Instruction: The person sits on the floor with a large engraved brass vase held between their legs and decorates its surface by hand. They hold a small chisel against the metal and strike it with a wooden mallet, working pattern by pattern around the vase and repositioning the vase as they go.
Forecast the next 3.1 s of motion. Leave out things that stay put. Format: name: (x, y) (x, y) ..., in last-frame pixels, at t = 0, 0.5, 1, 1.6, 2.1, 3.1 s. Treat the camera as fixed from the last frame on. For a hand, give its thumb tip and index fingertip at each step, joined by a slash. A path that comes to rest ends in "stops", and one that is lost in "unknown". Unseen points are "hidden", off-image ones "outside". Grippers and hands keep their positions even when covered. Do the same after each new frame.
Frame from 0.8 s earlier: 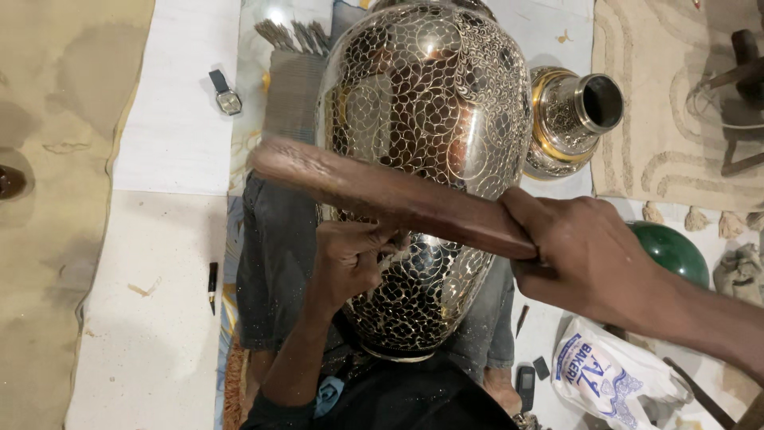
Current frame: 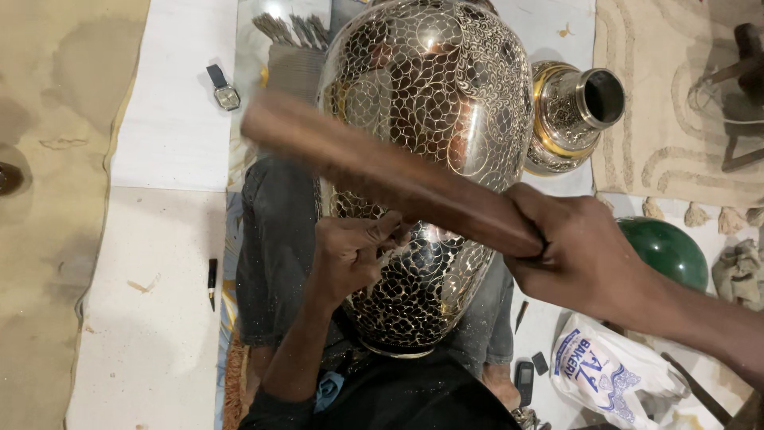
long wooden mallet: (392, 176) (399, 126) (394, 167) (403, 134) (405, 155) (405, 136)
left hand: (386, 230)/(403, 212) (387, 227)/(406, 218) (383, 226)/(404, 209) (382, 233)/(405, 222) (377, 250)/(403, 217) (373, 244)/(391, 211)
right hand: (520, 262)/(520, 228) (525, 251)/(515, 224) (524, 246)/(514, 216) (526, 249)/(530, 225) (523, 260)/(517, 224) (525, 262)/(520, 229)

